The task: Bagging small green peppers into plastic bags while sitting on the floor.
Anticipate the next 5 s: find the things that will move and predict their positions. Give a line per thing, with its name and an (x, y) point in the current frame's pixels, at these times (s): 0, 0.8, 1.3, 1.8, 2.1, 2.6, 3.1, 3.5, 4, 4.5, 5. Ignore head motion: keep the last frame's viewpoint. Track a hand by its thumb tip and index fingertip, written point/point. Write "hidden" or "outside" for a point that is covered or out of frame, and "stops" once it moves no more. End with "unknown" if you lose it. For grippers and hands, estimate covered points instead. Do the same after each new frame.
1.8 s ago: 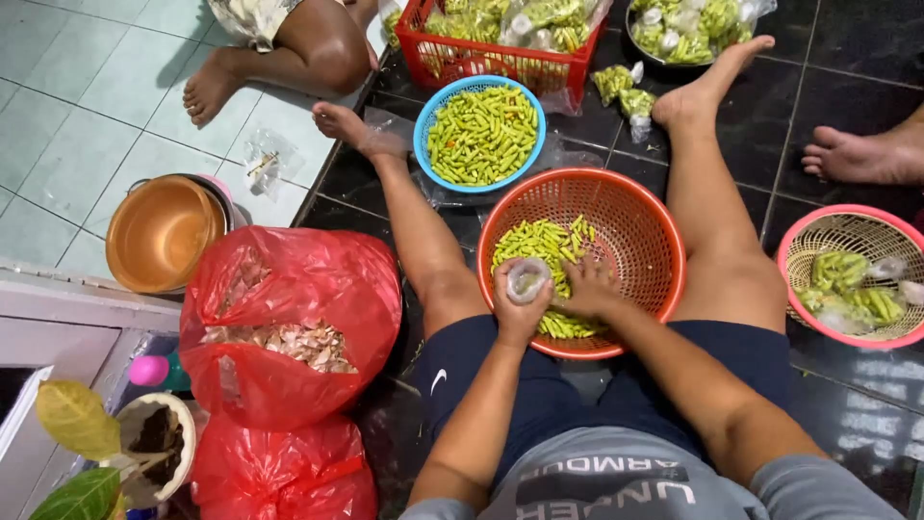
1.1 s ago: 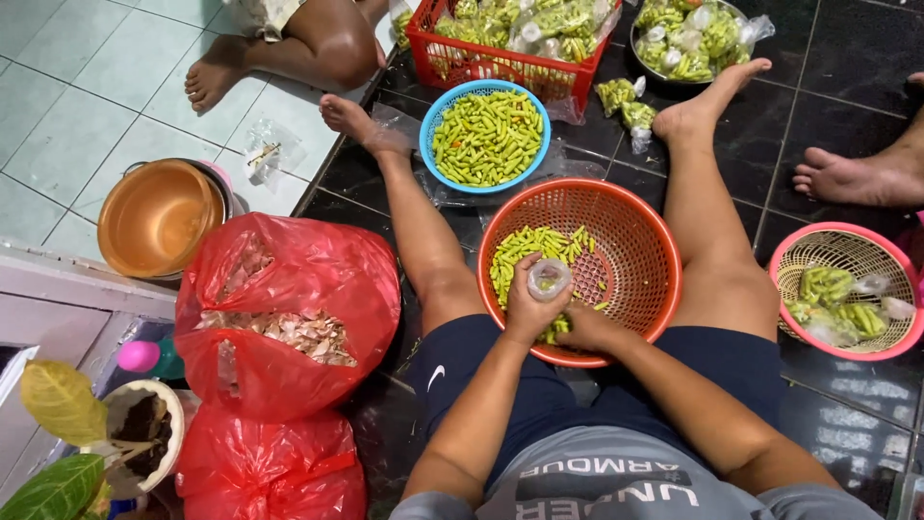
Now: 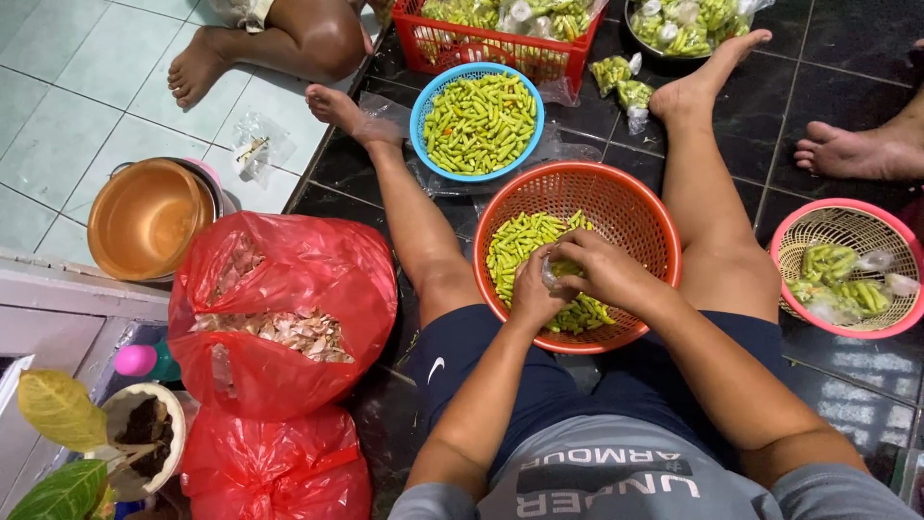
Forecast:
left hand: (577, 289)/(551, 246) (578, 283)/(551, 244) (572, 270)/(538, 238) (575, 269)/(541, 236) (572, 274)/(542, 236) (576, 280)/(546, 236) (575, 274)/(544, 236) (572, 270)/(542, 234) (562, 265)/(558, 252) (559, 274)/(552, 257) (549, 267)/(545, 259)
right hand: (557, 285)/(556, 262) (568, 272)/(542, 247) (565, 289)/(575, 251) (554, 335)/(561, 299) (580, 316)/(572, 297) (574, 266)/(574, 253) (558, 259)/(542, 259) (577, 240)/(578, 233) (570, 258)/(570, 253) (569, 273)/(568, 244) (577, 311)/(599, 289)

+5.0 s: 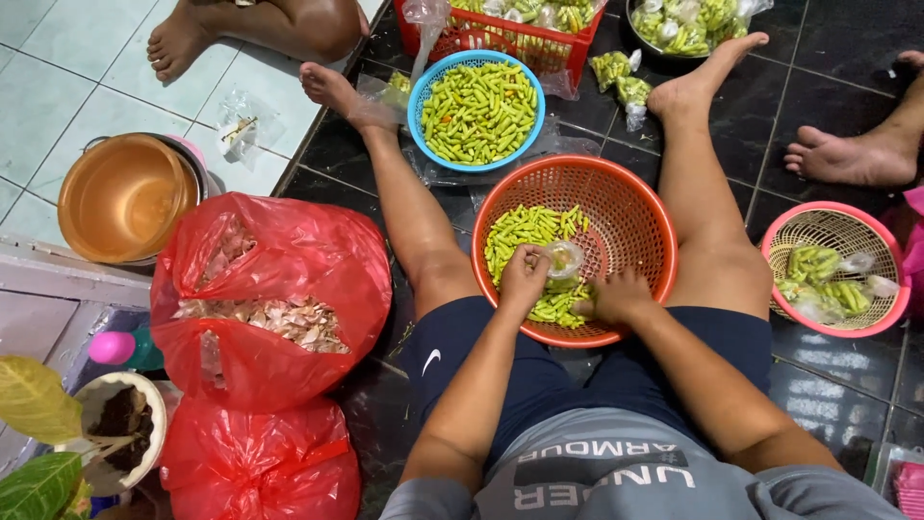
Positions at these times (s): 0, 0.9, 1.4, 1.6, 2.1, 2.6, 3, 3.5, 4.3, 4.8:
small clear plastic bag: (563, 263) (559, 267) (554, 276) (556, 274) (552, 271) (560, 271) (567, 276) (563, 279) (586, 255) (587, 263)
left hand: (546, 261)/(542, 253) (550, 253)/(545, 248) (551, 253)/(549, 252) (551, 252)/(547, 246) (545, 258)/(546, 250) (552, 260)/(548, 249) (577, 275)/(574, 257) (552, 272)/(550, 260) (555, 260)/(567, 264) (558, 280)/(572, 281)
right hand: (572, 306)/(593, 284) (593, 292)/(592, 280) (556, 268)/(547, 257) (561, 267)/(551, 259) (560, 259)/(547, 245) (559, 267)/(565, 258) (565, 263)/(565, 253) (565, 253)/(566, 247) (671, 197)/(667, 191) (548, 259)/(554, 243)

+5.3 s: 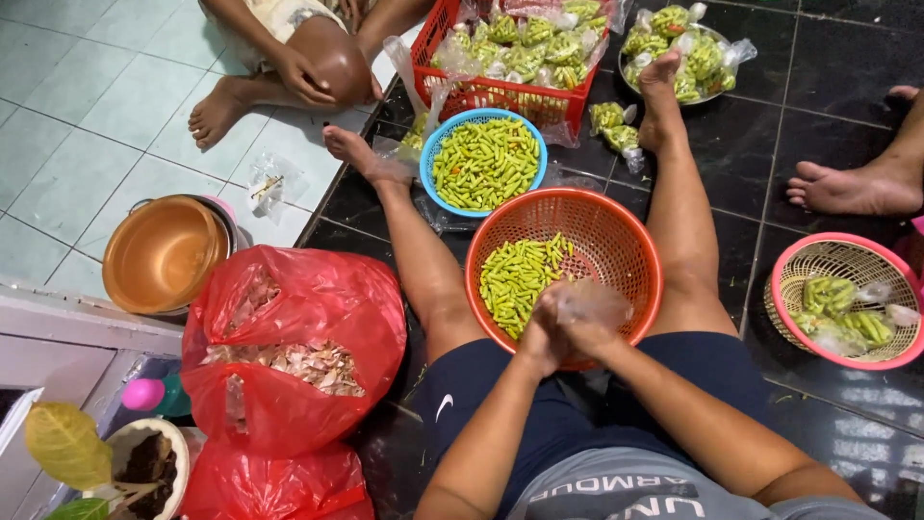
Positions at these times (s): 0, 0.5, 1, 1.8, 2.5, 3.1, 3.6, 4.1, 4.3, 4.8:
small clear plastic bag: (586, 308) (581, 310) (571, 309) (557, 319) (564, 318) (569, 318) (564, 306) hidden hidden hidden
left hand: (551, 286)/(572, 284) (561, 323)/(575, 324) (569, 312)/(568, 274) (544, 292)/(526, 269) (566, 306)/(567, 286) (557, 307)/(553, 272) (558, 305)/(550, 273) (525, 290)/(520, 270) (526, 294)/(524, 276) (526, 297)/(525, 280)
right hand: (548, 290)/(548, 294) (582, 299)/(583, 317) (564, 293)/(565, 280) (547, 319)/(542, 300) (565, 305)/(567, 290) (572, 300)/(567, 291) (566, 287)/(563, 276) unknown

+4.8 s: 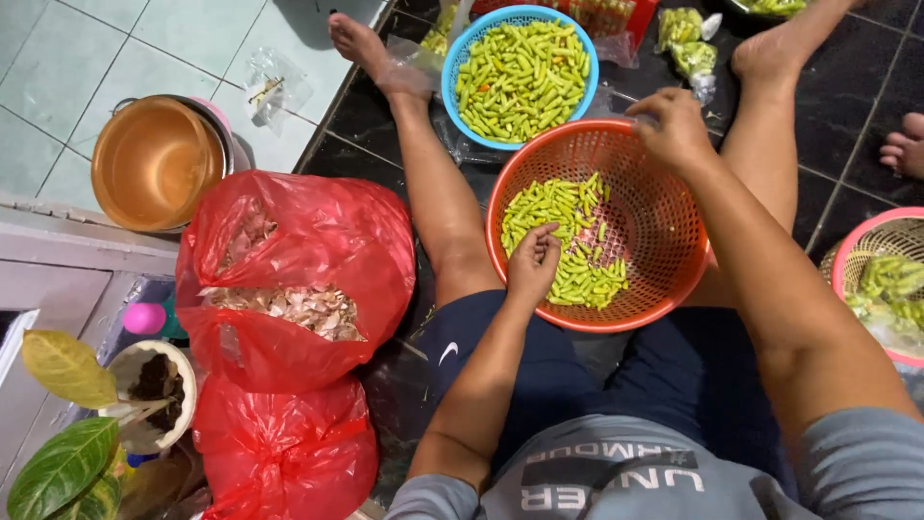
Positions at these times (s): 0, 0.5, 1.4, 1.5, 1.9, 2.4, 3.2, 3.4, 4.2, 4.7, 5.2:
small clear plastic bag: hidden hidden (627, 120) (620, 122) (626, 104) (657, 150) (620, 249) (601, 255) (611, 256) (604, 263) (601, 269)
orange plastic colander: (598, 225) (598, 225) (604, 251) (602, 252) (604, 246) (612, 239) stops
left hand: (553, 246)/(554, 227) (562, 248)/(563, 231) (619, 353)/(606, 343) (619, 351)/(606, 342) (616, 339)/(607, 335) (550, 234)/(584, 228) (601, 274)/(603, 275) (580, 256)/(582, 263) (582, 267)/(580, 258) (577, 264)/(573, 249) (581, 274)/(579, 251)
right hand: (635, 122)/(630, 108) (649, 126)/(649, 112) (625, 139)/(649, 119) (631, 134)/(640, 132) (666, 85)/(666, 89) (772, 153)/(795, 141) (613, 274)/(616, 263) (617, 266)/(614, 264) (611, 271)/(607, 270) (596, 281)/(600, 271) (602, 283)/(610, 261)

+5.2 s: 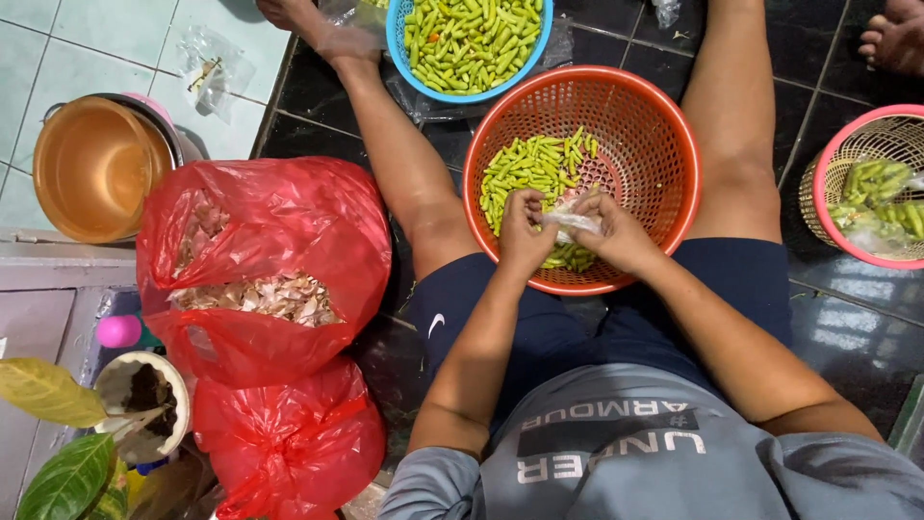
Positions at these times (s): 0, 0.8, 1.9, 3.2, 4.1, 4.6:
small clear plastic bag: (572, 217) (564, 228) (506, 202) (538, 204) (536, 195) (551, 200)
left hand: (552, 225)/(546, 201) (579, 257)/(571, 183) (540, 205)/(504, 181) (568, 217)/(535, 171) (562, 198)/(525, 168) (581, 211)/(550, 177)
right hand: (575, 232)/(580, 207) (566, 232)/(562, 209) (520, 231)/(517, 200) (553, 201)/(536, 189) (561, 272)/(570, 223) (588, 251)/(586, 235)

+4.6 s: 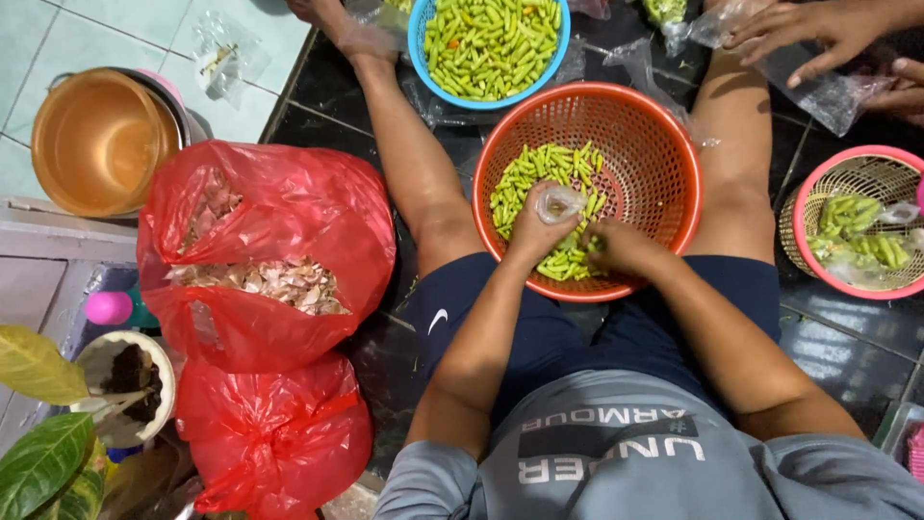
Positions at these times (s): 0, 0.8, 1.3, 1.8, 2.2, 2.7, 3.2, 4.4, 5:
small clear plastic bag: (557, 205) (554, 200) (554, 199) (564, 195) (579, 182) (587, 217) (613, 183) (609, 212) (718, 176)
blue plastic basket: (488, 39) (488, 39) (488, 39) (488, 39) (488, 39) (488, 39) (488, 39) outside (580, 135)
left hand: (586, 217)/(558, 183) (582, 219)/(558, 182) (580, 217)/(557, 177) (560, 202)/(556, 176) (569, 216)/(564, 194) (584, 220)/(587, 202) (586, 224)/(591, 210) (461, 90)/(443, 71) (494, 199)/(481, 160)
right hand: (588, 259)/(587, 243) (573, 192)/(556, 187) (568, 187)/(577, 174) (582, 188)/(585, 181) (620, 151)/(631, 140) (600, 172)/(596, 162) (589, 192)/(611, 153) (605, 198)/(605, 203) (697, 167)/(677, 170)

